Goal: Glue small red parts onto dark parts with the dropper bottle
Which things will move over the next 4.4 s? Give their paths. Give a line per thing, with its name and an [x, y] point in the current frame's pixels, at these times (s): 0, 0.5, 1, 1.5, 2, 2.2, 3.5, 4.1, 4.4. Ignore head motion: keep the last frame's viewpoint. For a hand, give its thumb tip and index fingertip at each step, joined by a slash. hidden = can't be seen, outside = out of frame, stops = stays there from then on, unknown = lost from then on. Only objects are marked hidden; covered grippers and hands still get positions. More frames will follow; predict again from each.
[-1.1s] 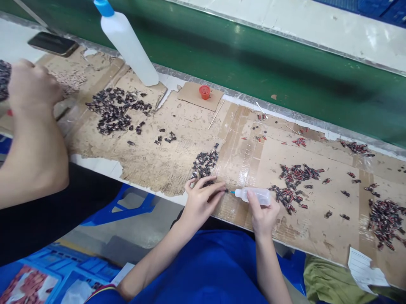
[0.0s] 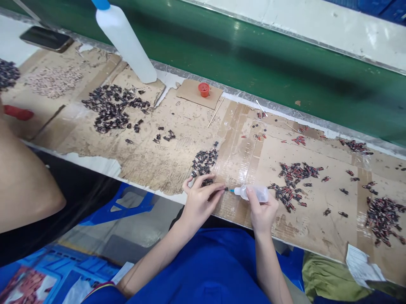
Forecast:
small dropper bottle with blue tip: [253, 193] [241, 175] [237, 175] stops
small dark part: [226, 188] [226, 190] [219, 195] [225, 199] [244, 214] [247, 219] [241, 208] hidden hidden
small red part: hidden hidden hidden [276, 165] [250, 213] [250, 218] [242, 208] hidden hidden
left hand: [220, 187]/[224, 190] [220, 189]/[228, 190] [213, 195]/[221, 196] [220, 201]/[226, 199] [241, 219]/[250, 215] [242, 223]/[253, 221] [237, 211]/[241, 212] [211, 182]/[216, 177] [207, 180]/[214, 180]
right hand: [247, 187]/[244, 191] [235, 181]/[254, 178] [265, 135]/[262, 135] [277, 165]/[275, 162] [253, 217]/[250, 214] [251, 220]/[250, 219] [244, 213]/[241, 208] [262, 188]/[271, 177] [228, 179]/[233, 167]

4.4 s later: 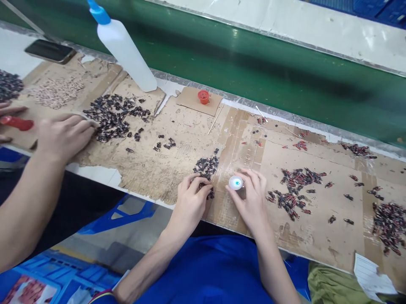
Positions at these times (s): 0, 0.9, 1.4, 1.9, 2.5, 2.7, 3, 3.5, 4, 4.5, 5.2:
small dropper bottle with blue tip: [236, 182] [275, 230] [269, 218] [260, 210] [262, 211] [260, 210] [275, 211] [247, 178] stops
left hand: [207, 188]/[214, 189] [228, 201]/[231, 204] [229, 200]/[232, 201] [229, 200]/[231, 201] [229, 200]/[231, 202] [229, 200]/[231, 202] [228, 200]/[231, 203] [237, 150]/[238, 152] [244, 144]/[245, 144] [239, 195]/[243, 198] [230, 202]/[235, 203]
right hand: [228, 187]/[234, 175] [277, 230]/[268, 219] [265, 213]/[261, 209] [256, 204]/[252, 205] [259, 204]/[253, 205] [257, 202]/[252, 205] [274, 206]/[269, 205] [239, 180]/[251, 172] [250, 200]/[271, 187] [245, 209]/[246, 198] [241, 207]/[238, 204]

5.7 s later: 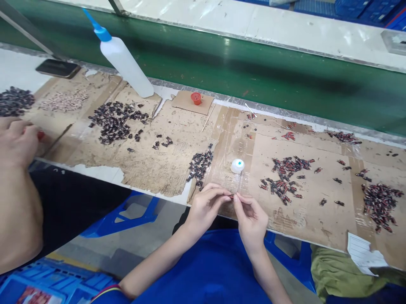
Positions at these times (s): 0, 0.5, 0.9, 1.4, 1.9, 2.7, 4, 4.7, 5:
small dropper bottle with blue tip: [237, 165] [237, 165] [237, 165] [235, 167] [276, 192] [250, 192] [231, 172] stops
small red part: [234, 195] [235, 198] [257, 195] hidden hidden hidden hidden hidden hidden
small dark part: hidden hidden hidden hidden [226, 192] [225, 191] [222, 192] [213, 191] [226, 196]
small red part: hidden hidden hidden hidden hidden hidden hidden [253, 139] [242, 195]
left hand: [228, 195]/[232, 196] [229, 201]/[233, 201] [227, 194]/[231, 184] [209, 185]/[219, 184] [224, 190]/[226, 192] [221, 190]/[223, 191] [216, 189]/[221, 191] [209, 193]/[215, 189] [224, 198]/[231, 195]
right hand: [234, 199]/[232, 198] [236, 204]/[233, 203] [263, 196]/[262, 193] [230, 172]/[235, 162] [268, 190]/[270, 185] [246, 185]/[243, 189] [226, 181]/[235, 167] [254, 142]/[252, 143] [245, 192]/[245, 190]

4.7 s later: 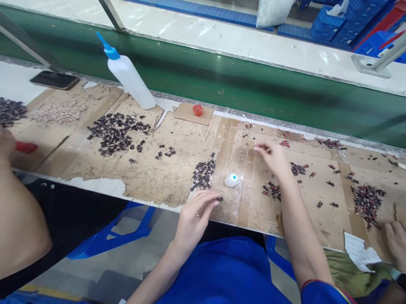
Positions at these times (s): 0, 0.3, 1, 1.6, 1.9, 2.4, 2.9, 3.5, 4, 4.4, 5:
small dropper bottle with blue tip: [232, 180] [232, 180] [232, 180] [232, 180] [232, 180] [232, 180] [238, 184] [271, 201] [256, 201] [252, 198] [251, 198]
small dark part: [220, 199] [233, 203] [244, 211] [247, 210] [246, 210] hidden hidden hidden hidden hidden hidden
small red part: [253, 149] [248, 202] [246, 209] [249, 208] [248, 209] hidden hidden hidden hidden hidden hidden
left hand: [216, 202]/[222, 197] [231, 206]/[238, 202] [241, 212]/[247, 211] [245, 215]/[250, 211] [245, 214]/[249, 212] [218, 200]/[229, 189] [210, 188]/[223, 189] [228, 198]/[228, 194] [225, 196]/[227, 192] stops
right hand: [254, 151]/[252, 152] [251, 199]/[250, 197] [247, 211]/[244, 213] [249, 213]/[245, 214] [249, 214]/[245, 215] [267, 201]/[267, 197] [229, 187]/[234, 180] [267, 201]/[263, 193] [250, 197]/[248, 199] [245, 195]/[242, 197] [245, 194]/[243, 200]

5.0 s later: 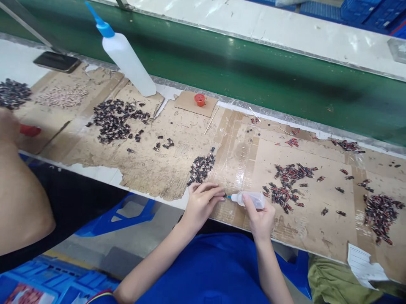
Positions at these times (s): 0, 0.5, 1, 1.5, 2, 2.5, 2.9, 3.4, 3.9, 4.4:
small dropper bottle with blue tip: [249, 199] [247, 180] [233, 176] stops
small dark part: [225, 195] [224, 195] [225, 198] [224, 198] [224, 199] [234, 209] [235, 213] [236, 215] stops
bunch of small red parts: [292, 142] [292, 142] [298, 144] [258, 164] [254, 166] stops
small red part: hidden hidden hidden hidden hidden [246, 212] [238, 212] [238, 215] [241, 213] [241, 215]
left hand: [223, 193]/[225, 192] [222, 193]/[225, 193] [223, 195]/[224, 198] [222, 195]/[223, 197] [219, 201]/[226, 199] [231, 210]/[236, 208] [232, 217]/[238, 215] [233, 216]/[238, 214] [235, 216]/[241, 213] [236, 216]/[241, 212]
right hand: [244, 195]/[241, 200] [240, 184]/[253, 181] [283, 147]/[290, 134] [266, 158]/[257, 154] [250, 158]/[248, 161] [244, 209]/[243, 213] [236, 211]/[238, 217] [236, 214]/[239, 222] [241, 216]/[237, 217] [242, 216]/[237, 221]

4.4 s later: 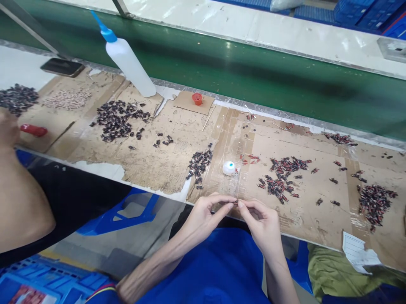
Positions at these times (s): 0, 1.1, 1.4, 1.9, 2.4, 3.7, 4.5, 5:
small dropper bottle with blue tip: [229, 168] [229, 168] [229, 168] [261, 188] [254, 192] [248, 190] [235, 175] [223, 172]
small dark part: hidden hidden hidden hidden [223, 191] [223, 189] [222, 190] [213, 187]
left hand: [232, 204]/[238, 201] [224, 196]/[230, 185] [200, 188]/[210, 187] [223, 188]/[226, 189] [216, 189]/[224, 187] [219, 187]/[222, 187] [218, 187]/[220, 189] [208, 188]/[214, 186]
right hand: [238, 204]/[234, 209] [271, 188]/[276, 185] [227, 175]/[237, 162] [258, 192]/[258, 184] [252, 190]/[251, 188] [247, 185]/[244, 191] [229, 181]/[242, 178] [239, 170]/[240, 168]

